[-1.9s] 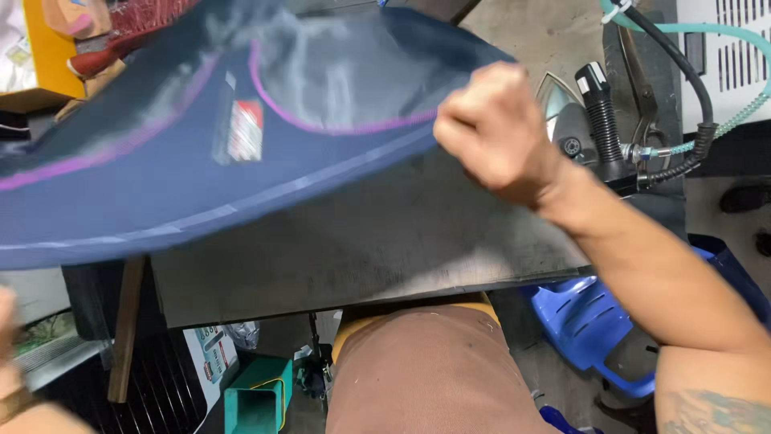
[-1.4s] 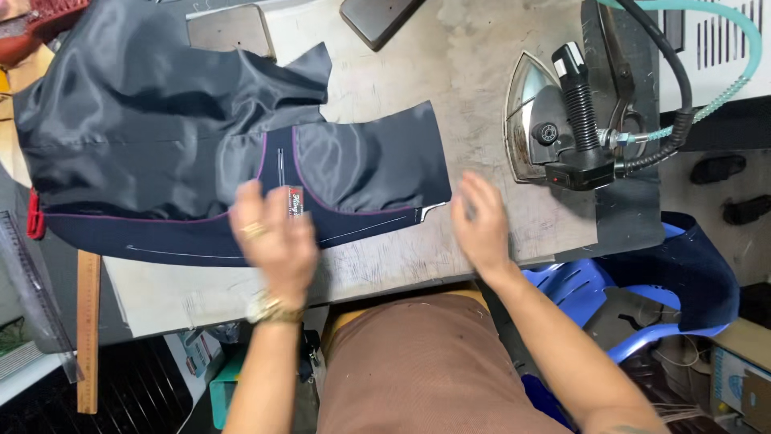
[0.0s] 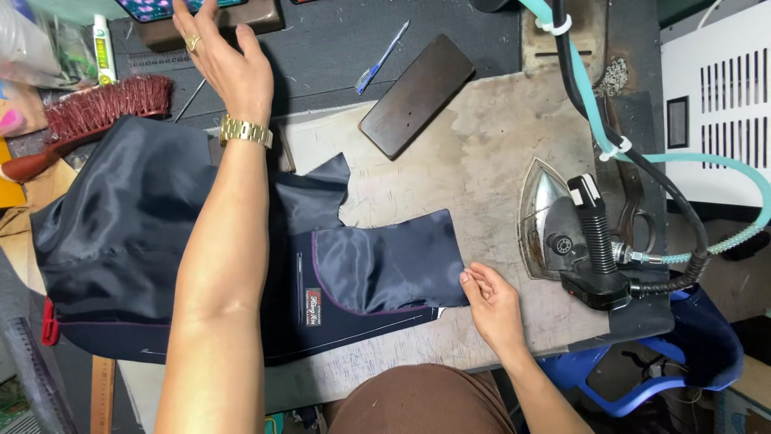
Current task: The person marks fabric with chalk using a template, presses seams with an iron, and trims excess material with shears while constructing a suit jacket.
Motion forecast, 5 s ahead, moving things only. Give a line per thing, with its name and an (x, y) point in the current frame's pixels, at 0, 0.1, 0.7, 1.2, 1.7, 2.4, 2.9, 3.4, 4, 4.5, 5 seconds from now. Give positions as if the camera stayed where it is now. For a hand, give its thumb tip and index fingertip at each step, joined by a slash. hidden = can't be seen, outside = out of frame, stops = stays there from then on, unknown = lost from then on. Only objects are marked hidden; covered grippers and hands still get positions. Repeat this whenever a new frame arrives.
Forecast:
navy jacket panel with satin lining: (267, 253) (267, 253) (232, 258) (243, 277) (246, 279) (233, 268) (221, 268) (229, 259) (228, 257) (227, 259) (220, 258)
steam iron: (572, 235) (572, 235) (572, 235) (572, 235) (572, 235) (578, 235) (495, 305) (474, 272) (478, 304) (502, 303) (473, 307)
left hand: (240, 36)/(220, 6) (246, 48)/(228, 19) (430, 280)/(418, 294) (434, 281)/(429, 295) (433, 269)/(423, 283) (421, 278)/(419, 292) (422, 275)/(418, 288) (415, 270)/(414, 282) (414, 268)/(412, 281) (414, 269)/(412, 280) (388, 281)/(391, 284)
right hand: (462, 277)/(468, 264) (461, 279)/(467, 264) (438, 312)/(441, 303) (451, 313)/(454, 304) (460, 310)/(459, 301) (583, 285)/(600, 253) (495, 309)/(508, 286) (466, 269)/(484, 252) (474, 303)/(486, 291) (494, 301)/(505, 300) (466, 304)/(483, 296)

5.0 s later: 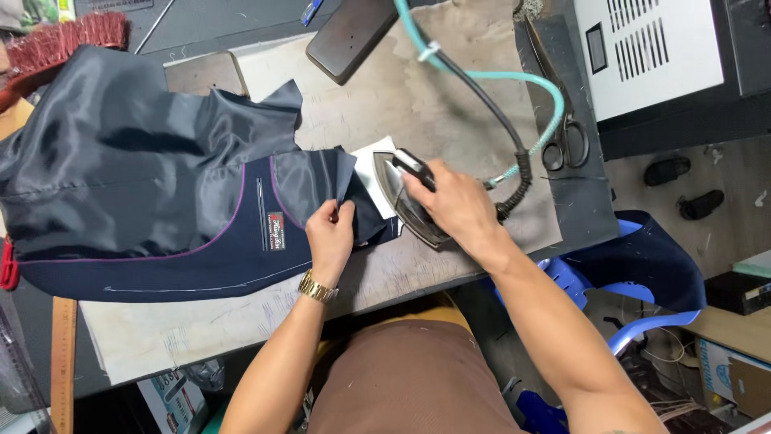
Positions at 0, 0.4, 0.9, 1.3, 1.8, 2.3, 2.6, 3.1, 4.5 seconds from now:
navy jacket panel with satin lining: (178, 183) (176, 176) (169, 163) (146, 165) (160, 166) (177, 169) (184, 156) (219, 169) (201, 172)
steam iron: (418, 197) (407, 165) (440, 137) (489, 113) stops
long dark pressing block: (352, 34) (352, 34) (352, 34) (351, 29) (391, 176) (391, 114) (405, 73) stops
left hand: (347, 205)/(350, 210) (338, 209)/(338, 223) (341, 210)/(339, 225) (341, 208)/(327, 230) (342, 209)/(337, 227) (345, 211)/(339, 227) (393, 204)/(386, 202) (342, 215)/(345, 205) (341, 233)/(349, 224)
right hand: (403, 175)/(425, 181) (393, 147)/(420, 158) (432, 125)/(455, 126) (370, 50)/(326, 21) (376, 192)/(391, 169) (382, 136)/(394, 116) (425, 139)/(412, 120) (413, 220)/(403, 212) (411, 241)/(410, 233)

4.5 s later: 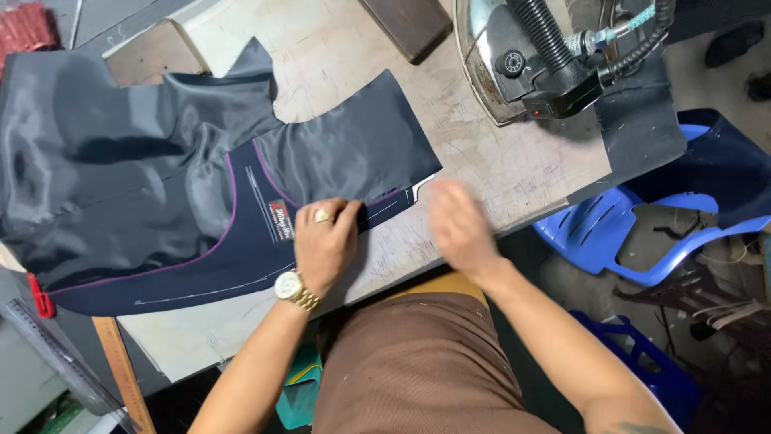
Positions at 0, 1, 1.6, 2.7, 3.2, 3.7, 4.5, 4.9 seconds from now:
clear straight ruler: (66, 368) (66, 368) (66, 368) (66, 368) (66, 368) (71, 323) (85, 311) (111, 318)
left hand: (349, 213)/(356, 202) (295, 176)/(295, 163) (286, 151)/(276, 130) (315, 160)/(326, 158) (228, 241)/(227, 233) (105, 301)/(89, 307) (94, 300)/(83, 307) (78, 269)/(68, 261)
right hand: (430, 207)/(427, 199) (345, 163)/(340, 150) (400, 151)/(401, 136) (413, 183)/(410, 176) (349, 170)/(342, 164) (222, 141)/(206, 138) outside outside

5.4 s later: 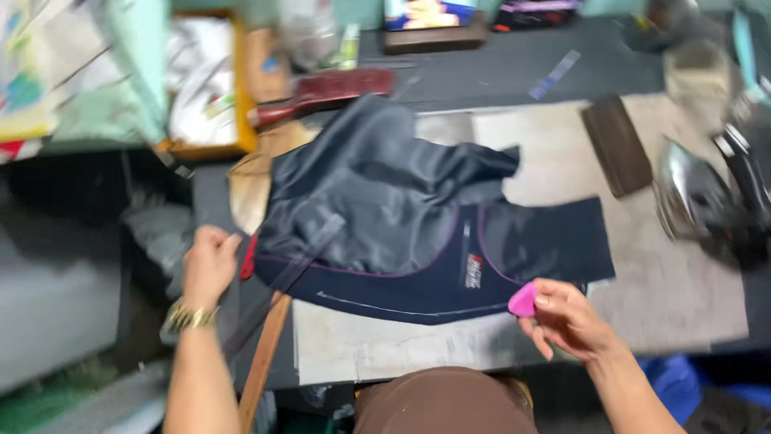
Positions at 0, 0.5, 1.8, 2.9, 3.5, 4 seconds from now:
pink tailor's chalk: (523, 301) (766, 331) (737, 307) (702, 283) (693, 282) (685, 282)
clear curved template ruler: (217, 229) (226, 203) (580, 269) (607, 277) stops
left hand: (239, 240)/(229, 244) (277, 263)/(280, 241) (551, 293)/(559, 283) (567, 287)/(580, 282) (572, 287)/(584, 282) (574, 286)/(586, 283)
right hand: (534, 295)/(519, 298) (735, 325)/(724, 317) (712, 307)/(703, 308) (682, 283)/(684, 274) (675, 284)/(676, 276) (669, 285)/(671, 278)

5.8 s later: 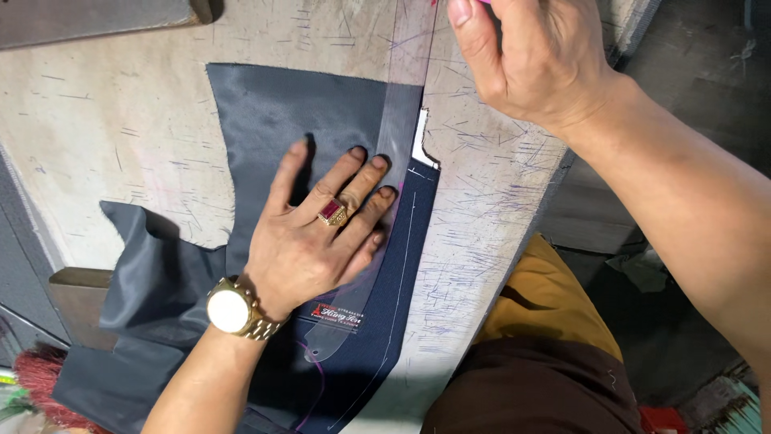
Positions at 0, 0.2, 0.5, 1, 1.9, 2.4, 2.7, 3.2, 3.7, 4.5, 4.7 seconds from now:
pink tailor's chalk: hidden hidden outside outside (411, 102) (449, 109) (447, 124) (465, 158) (438, 115) (427, 105) (426, 106)
clear curved template ruler: (401, 133) (401, 125) (403, 120) (403, 119) (400, 115) (401, 109) stops
left hand: (386, 227)/(392, 193) (380, 188)/(393, 179) (385, 173)/(400, 153) (391, 214)/(409, 148) (392, 191)/(399, 153) (394, 196)/(408, 145) (394, 210)/(410, 144) (393, 208)/(407, 141) (389, 181)/(402, 150) (394, 182)/(403, 151) (396, 182)/(403, 154)

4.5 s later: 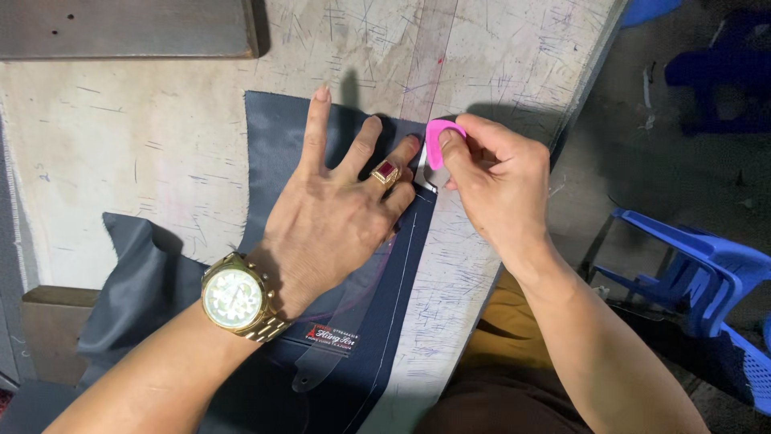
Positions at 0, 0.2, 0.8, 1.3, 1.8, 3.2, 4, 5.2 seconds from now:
pink tailor's chalk: (441, 140) (441, 140) (440, 143) (410, 227) (508, 256) outside stops
clear curved template ruler: (407, 145) (407, 144) (409, 144) (407, 152) (374, 219) outside outside outside
left hand: (397, 207)/(404, 181) (399, 206)/(403, 184) (395, 208)/(407, 180) (396, 202)/(398, 181) (384, 273)/(347, 278) outside outside outside
right hand: (442, 136)/(446, 121) (442, 134)/(441, 123) (445, 139)/(446, 123) (415, 230)/(411, 215) (517, 264)/(510, 253) outside outside (203, 417)/(205, 393)

